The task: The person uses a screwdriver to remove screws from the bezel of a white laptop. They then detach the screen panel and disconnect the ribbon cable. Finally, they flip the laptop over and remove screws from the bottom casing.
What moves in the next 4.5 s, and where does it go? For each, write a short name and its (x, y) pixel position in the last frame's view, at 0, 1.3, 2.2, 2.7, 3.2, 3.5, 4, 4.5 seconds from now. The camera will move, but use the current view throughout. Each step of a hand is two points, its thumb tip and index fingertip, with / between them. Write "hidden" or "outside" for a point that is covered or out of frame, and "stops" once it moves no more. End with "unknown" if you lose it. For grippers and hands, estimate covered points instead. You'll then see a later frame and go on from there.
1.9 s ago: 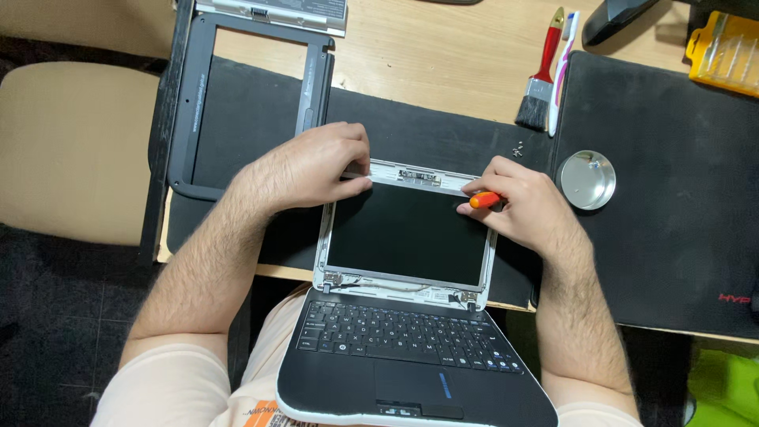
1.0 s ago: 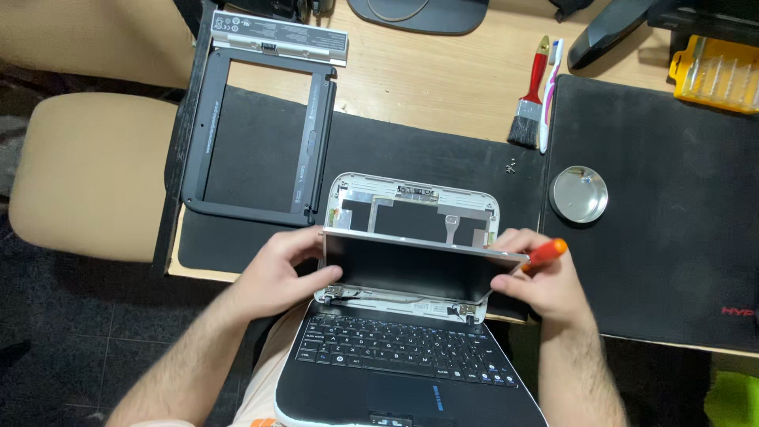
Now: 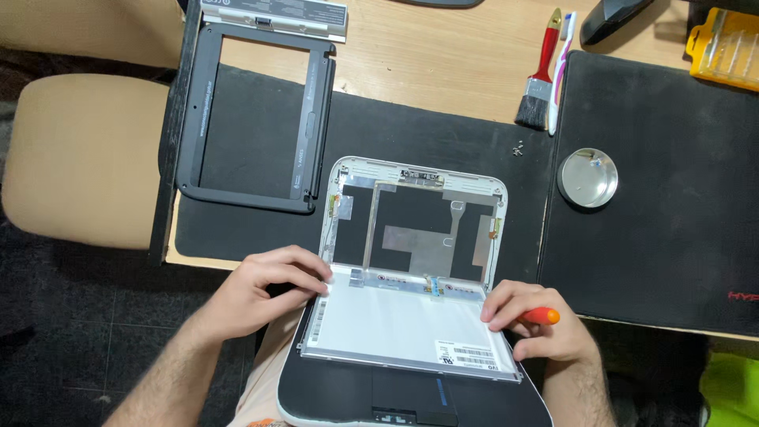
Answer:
white laptop: (406, 291) (430, 252) (429, 224) stops
LCD screen panel: (407, 323) (418, 288) (420, 286) (416, 293) (415, 289) (416, 275) stops
orange screwdriver: (537, 316) (551, 257) (534, 263) (508, 273) (507, 266) (547, 245) (512, 236) (514, 238)
left hand: (312, 288)/(327, 295) (336, 248)/(329, 186) (333, 237)/(326, 265) (329, 246)/(313, 269) (376, 252)/(381, 247) (437, 264)/(438, 236) (438, 233)/(440, 233) (440, 230)/(440, 231)
right hand: (515, 353)/(492, 329) (530, 245)/(535, 219) (499, 263)/(501, 245) (492, 276)/(493, 262) (494, 269)/(497, 256) (532, 247)/(501, 237) (478, 246)/(514, 217) (478, 242)/(522, 225)

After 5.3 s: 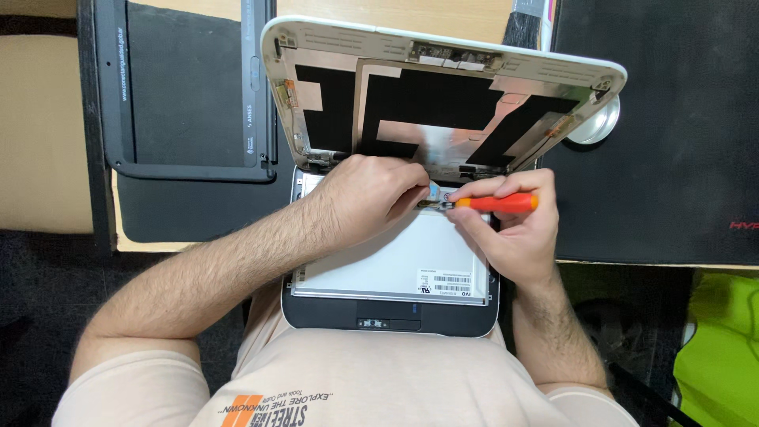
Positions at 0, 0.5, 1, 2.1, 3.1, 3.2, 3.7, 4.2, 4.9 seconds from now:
LCD screen panel: (393, 238) (393, 237) (392, 239) (393, 244) (386, 271) (385, 276) (381, 284) (400, 259) (414, 225)
orange screwdriver: (493, 204) (482, 207) (496, 208) (576, 220) (512, 228) (511, 232) (515, 231) (518, 240) (546, 207)
left hand: (417, 188)/(418, 189) (417, 189)/(420, 189) (419, 188)/(419, 188) (335, 209)/(350, 201) (276, 251)/(297, 232) (278, 275)/(295, 242) (277, 345)/(294, 242) (300, 230)/(302, 208) (259, 226)/(295, 223)
right hand: (454, 207)/(501, 192) (446, 208)/(487, 198) (459, 206)/(505, 196) (556, 214)/(568, 203) (488, 250)/(484, 223) (487, 253)/(482, 227) (482, 260)/(484, 235) (481, 248)/(486, 236) (553, 231)/(546, 197)

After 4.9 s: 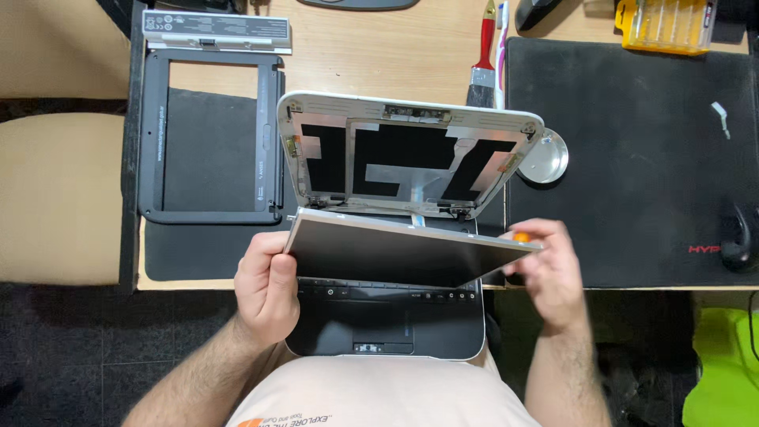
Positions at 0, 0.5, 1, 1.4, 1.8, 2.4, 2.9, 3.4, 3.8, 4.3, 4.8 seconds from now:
white laptop: (391, 221) (391, 221) (391, 221) (391, 221) (389, 219) (389, 220) (377, 217) (374, 214) (377, 215) (381, 218) (388, 226)
LCD screen panel: (401, 249) (423, 264) (619, 198) (658, 162) (645, 149) (634, 156) (651, 150) (672, 134) (702, 124) (695, 127) (695, 127)
orange screwdriver: (521, 238) (519, 220) (519, 220) (519, 220) (519, 220) (519, 220) (519, 220) (519, 220) (519, 220) (519, 220) (510, 224)
left hand: (271, 251)/(300, 251) (290, 242)/(307, 250) (328, 270)/(341, 231) (275, 192)/(259, 165) (291, 198)/(277, 164) (291, 186)/(292, 163) (278, 177)/(276, 156) (271, 170)/(279, 158) (273, 171)/(279, 158) (279, 174)/(283, 164) (282, 186)/(289, 164)
right hand: (525, 254)/(517, 227) (544, 266)/(531, 240) (661, 291)/(660, 270) (679, 207)/(666, 210) (631, 213)/(692, 212) (629, 224)/(677, 230) (601, 185)/(606, 166) (625, 163)/(629, 144) (657, 147)/(660, 129) (554, 201)/(558, 194) (485, 230)/(494, 204)

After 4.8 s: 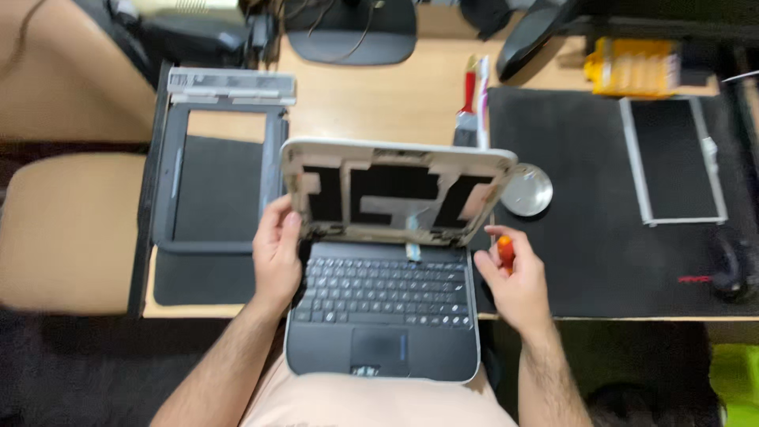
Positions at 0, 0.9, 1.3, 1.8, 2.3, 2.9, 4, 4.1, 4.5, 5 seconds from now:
white laptop: (388, 251) (396, 242) (396, 242) (397, 249) (401, 296) (393, 297) (452, 262) (444, 256) (346, 243) (317, 242)
orange screwdriver: (505, 250) (485, 244) (495, 247) (507, 233) (508, 279) (501, 298) (528, 262) (519, 258) (422, 256) (441, 248)
left hand: (288, 213)/(295, 194) (331, 230)/(310, 187) (308, 224)/(304, 185) (285, 194)/(313, 171) (308, 288)/(307, 295) (315, 307)/(313, 270) (400, 305)/(384, 237) (397, 303)/(386, 238) (274, 302)/(329, 205) (242, 275)/(231, 212)
right hand: (480, 255)/(488, 231) (463, 235)/(489, 194) (475, 238)/(506, 197) (483, 234)/(493, 211) (482, 275)/(478, 267) (482, 298)/(481, 278) (520, 321)/(492, 244) (510, 315)/(487, 226) (403, 263)/(396, 259) (408, 257)/(423, 253)

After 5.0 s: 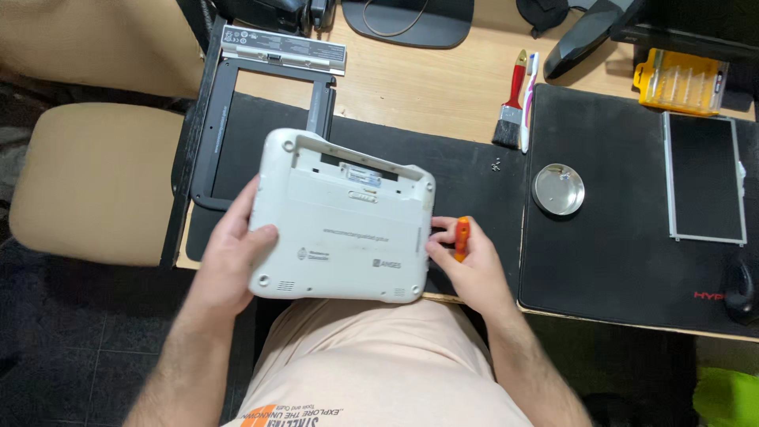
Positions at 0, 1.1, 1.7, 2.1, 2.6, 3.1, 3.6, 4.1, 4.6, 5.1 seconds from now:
white laptop: (344, 218) (409, 247) stops
orange screwdriver: (461, 238) (532, 255) (488, 172) (483, 187) (475, 195) (472, 194) (474, 191) (476, 194) (477, 195) (471, 190)
left hand: (275, 241)/(267, 178) (354, 238)/(324, 207) (400, 235)/(403, 208) stops
right hand: (430, 243)/(445, 242) (507, 251)/(516, 258) (465, 172)/(474, 153) (460, 181)/(482, 169) (455, 188)/(468, 187) (461, 205)/(463, 187) (477, 194)/(484, 177) (461, 199)/(472, 186) (462, 202)/(481, 187) (465, 195)/(462, 175)

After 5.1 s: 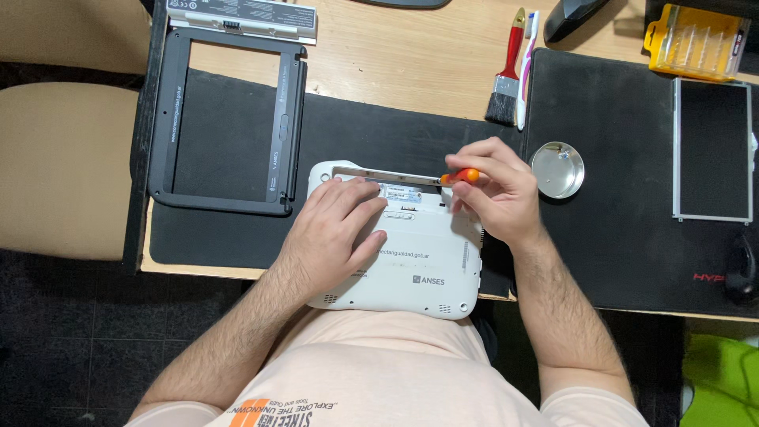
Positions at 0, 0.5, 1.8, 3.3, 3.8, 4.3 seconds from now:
orange screwdriver: (460, 178) (462, 178) (459, 176) (601, 141) stops
right hand: (453, 184)/(450, 161) (472, 173)/(461, 161) (477, 175)/(446, 168) (564, 152)/(572, 146) (552, 157)/(558, 152) (557, 156)/(563, 150)

